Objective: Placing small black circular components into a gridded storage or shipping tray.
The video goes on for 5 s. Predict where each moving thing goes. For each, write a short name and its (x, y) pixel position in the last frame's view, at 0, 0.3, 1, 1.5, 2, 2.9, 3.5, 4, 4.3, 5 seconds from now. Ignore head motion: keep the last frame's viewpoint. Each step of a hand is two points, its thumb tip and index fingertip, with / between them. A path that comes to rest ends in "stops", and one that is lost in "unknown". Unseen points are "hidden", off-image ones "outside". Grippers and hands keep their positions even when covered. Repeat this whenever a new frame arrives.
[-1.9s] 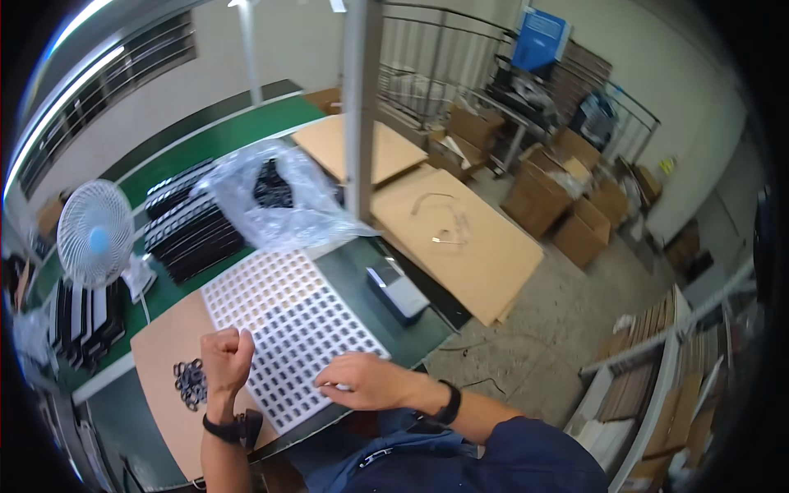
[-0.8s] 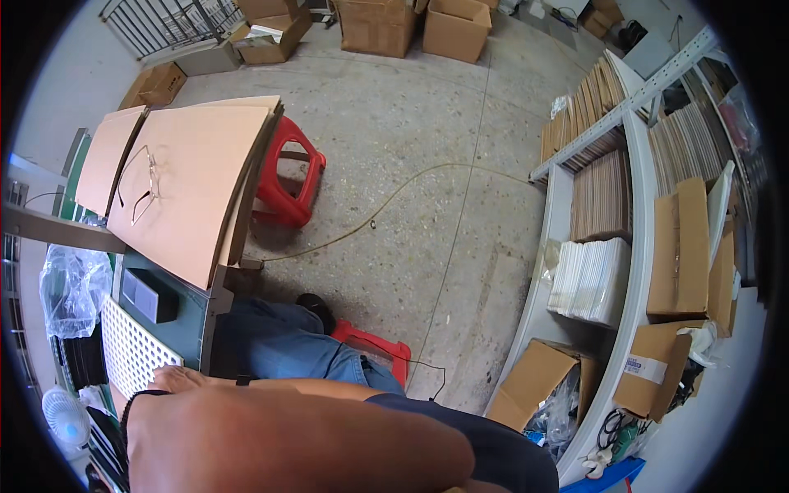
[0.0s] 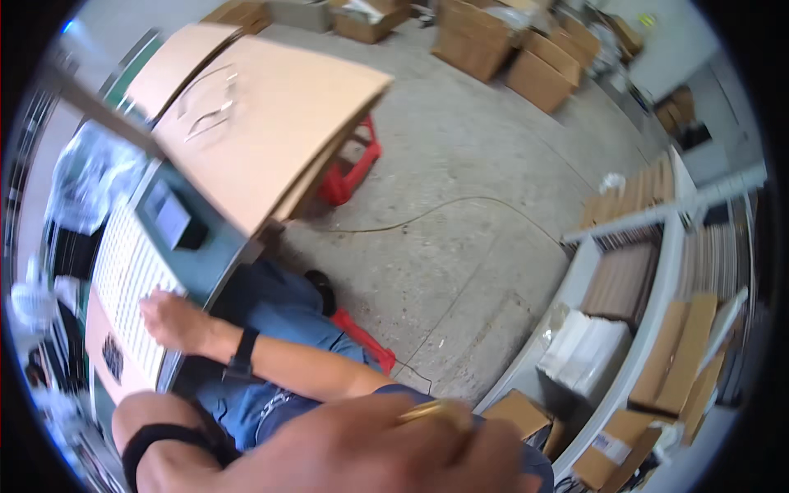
thin-framed eyeglasses: (218, 102) (218, 102) (226, 90) (94, 351) (162, 336) (166, 294) (164, 383) (177, 394) stops
left hand: outside outside (139, 489)/(163, 491) (254, 401)/(255, 410) (267, 439)/(273, 441) (293, 431)/(297, 430) (288, 470)/(291, 466) outside/(336, 491) (336, 490)/(337, 483) (171, 394)/(191, 396)
right hand: (159, 316)/(163, 315) (169, 298)/(170, 294) (228, 122)/(248, 113) (131, 348)/(115, 334) (187, 304)/(188, 282) (186, 278)/(193, 252) (183, 365)/(182, 357) (186, 369)/(182, 357) (188, 373)/(190, 368) (185, 365)/(182, 350)

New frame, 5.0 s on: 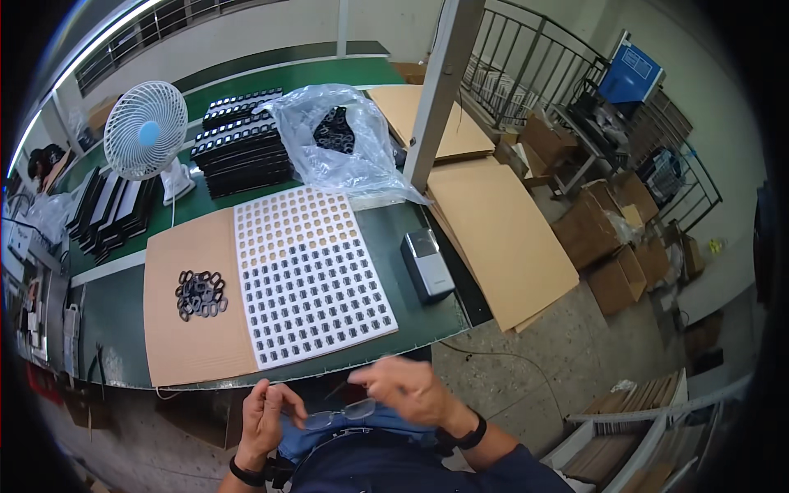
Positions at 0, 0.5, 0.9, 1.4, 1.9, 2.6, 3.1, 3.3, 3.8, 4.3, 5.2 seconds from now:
thin-framed eyeglasses: (339, 413) (323, 403) (328, 407) (352, 428) (345, 414) (356, 425) (363, 432) (368, 435) (360, 420) (355, 407) (390, 435)
black and grey power bank: (428, 265) (433, 260) (441, 254) (420, 267) (330, 327) (354, 315) (513, 236) (509, 198) (462, 142) (423, 128) (594, 450)
left hand: (278, 391)/(299, 403) (293, 419)/(308, 415) (321, 427)/(323, 441) (347, 442)/(342, 450) (340, 418)/(340, 433) (337, 429)/(330, 438) (346, 435)/(342, 445) (352, 436)/(346, 447) (346, 421)/(339, 433) (348, 413)/(344, 425) (371, 435)/(358, 445)
right hand: (372, 387)/(364, 370) (444, 268)/(445, 254) (474, 260)/(439, 255) (457, 271)/(419, 270) (360, 321)/(341, 308) (376, 325)/(368, 305) (512, 259)/(524, 234) (508, 218)/(520, 196) (464, 155)/(471, 137) (432, 141)/(449, 130) (587, 457)/(591, 454)

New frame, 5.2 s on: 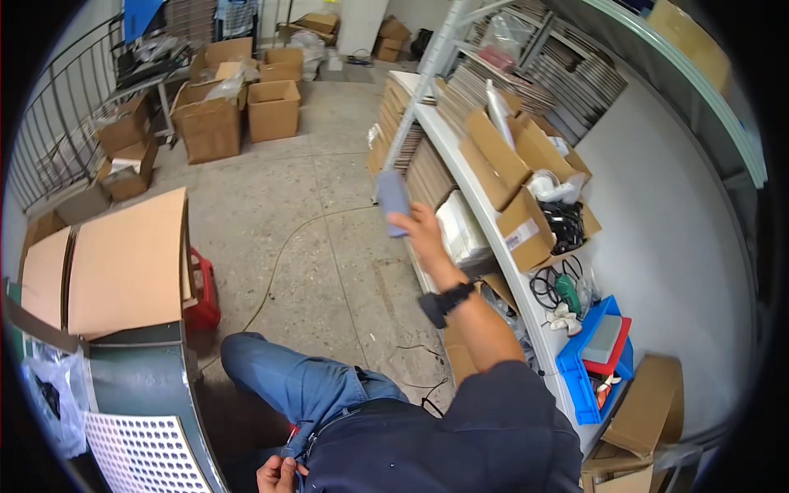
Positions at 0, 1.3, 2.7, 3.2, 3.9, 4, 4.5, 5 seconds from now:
thin-framed eyeglasses: (293, 440) (292, 412) (290, 391) (262, 421) (252, 392) (256, 394) (273, 403) (281, 408)
black and grey power bank: (393, 202) (584, 266) hidden hidden (544, 290) stops
left hand: (292, 458)/(303, 470) (277, 401)/(276, 417) (277, 390)/(278, 407) (267, 426)/(277, 438) (249, 416)/(258, 423) (251, 411)/(259, 417) (235, 399)/(248, 402) (203, 405)/(214, 402)
right hand: (390, 219)/(394, 209) (576, 267)/(578, 271) (524, 303)/(537, 278) (345, 312)/(317, 299) (269, 384)/(273, 378) (259, 350)/(259, 347) (282, 366)/(278, 366) (273, 346)/(278, 366)

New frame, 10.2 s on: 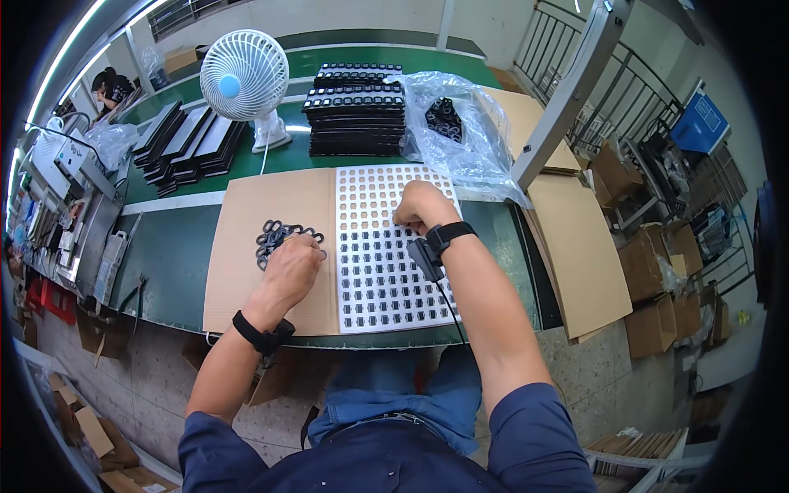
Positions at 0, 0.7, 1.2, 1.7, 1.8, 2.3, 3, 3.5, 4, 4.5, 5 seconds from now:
small black oval ring: hidden (374, 239) (397, 230) (394, 232) (395, 232) (398, 234) (396, 236) (398, 237) (395, 235) (387, 233) (396, 241)
left hand: (315, 259)/(313, 264) (369, 235)/(371, 240) (388, 229)/(391, 231) (386, 231)/(389, 232) (385, 233)/(386, 233) (388, 235)/(391, 235) (389, 237)/(394, 238) (392, 240)/(396, 240) (391, 235)/(392, 232) (386, 235)/(386, 236) (391, 237)/(392, 241)
right hand: (405, 217)/(413, 220) (410, 217)/(410, 223) (408, 221)/(405, 223) (410, 225)/(405, 228) (406, 227)/(402, 232) (410, 225)/(406, 232) (401, 229)/(397, 235) (400, 232)/(399, 237) (400, 231)/(400, 234) (393, 238)/(392, 238) (397, 243)/(396, 244)

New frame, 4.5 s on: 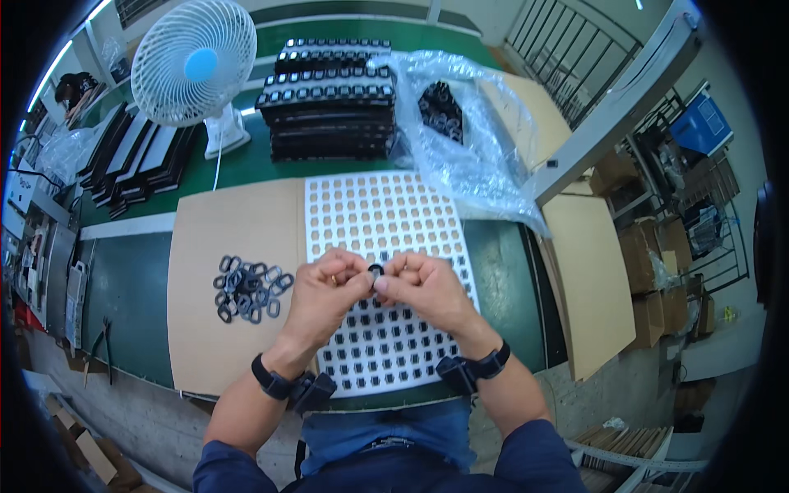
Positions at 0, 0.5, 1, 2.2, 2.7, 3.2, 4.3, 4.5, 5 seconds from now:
small black oval ring: (375, 275) (386, 282) hidden (394, 279) (393, 283) (406, 260) (426, 245) (408, 250) (337, 210)
grey rectangular plate: (129, 144) (129, 144) (129, 144) (129, 144) (131, 136) (139, 177) (372, 222) stops
left hand: (374, 279)/(373, 280) (380, 278)/(381, 282) (378, 269)/(381, 273) (135, 158)/(121, 159) (131, 155)/(112, 152) (118, 239)/(114, 250) (325, 254)/(311, 223) (326, 253)/(315, 227) (337, 248)/(324, 229)
right hand: (382, 282)/(381, 278) (387, 285)/(385, 284) (392, 282)/(393, 282) (397, 281)/(401, 281) (397, 288)/(400, 285) (412, 266)/(413, 266) (432, 246)/(428, 246) (412, 254)/(411, 260) (338, 212)/(347, 222)

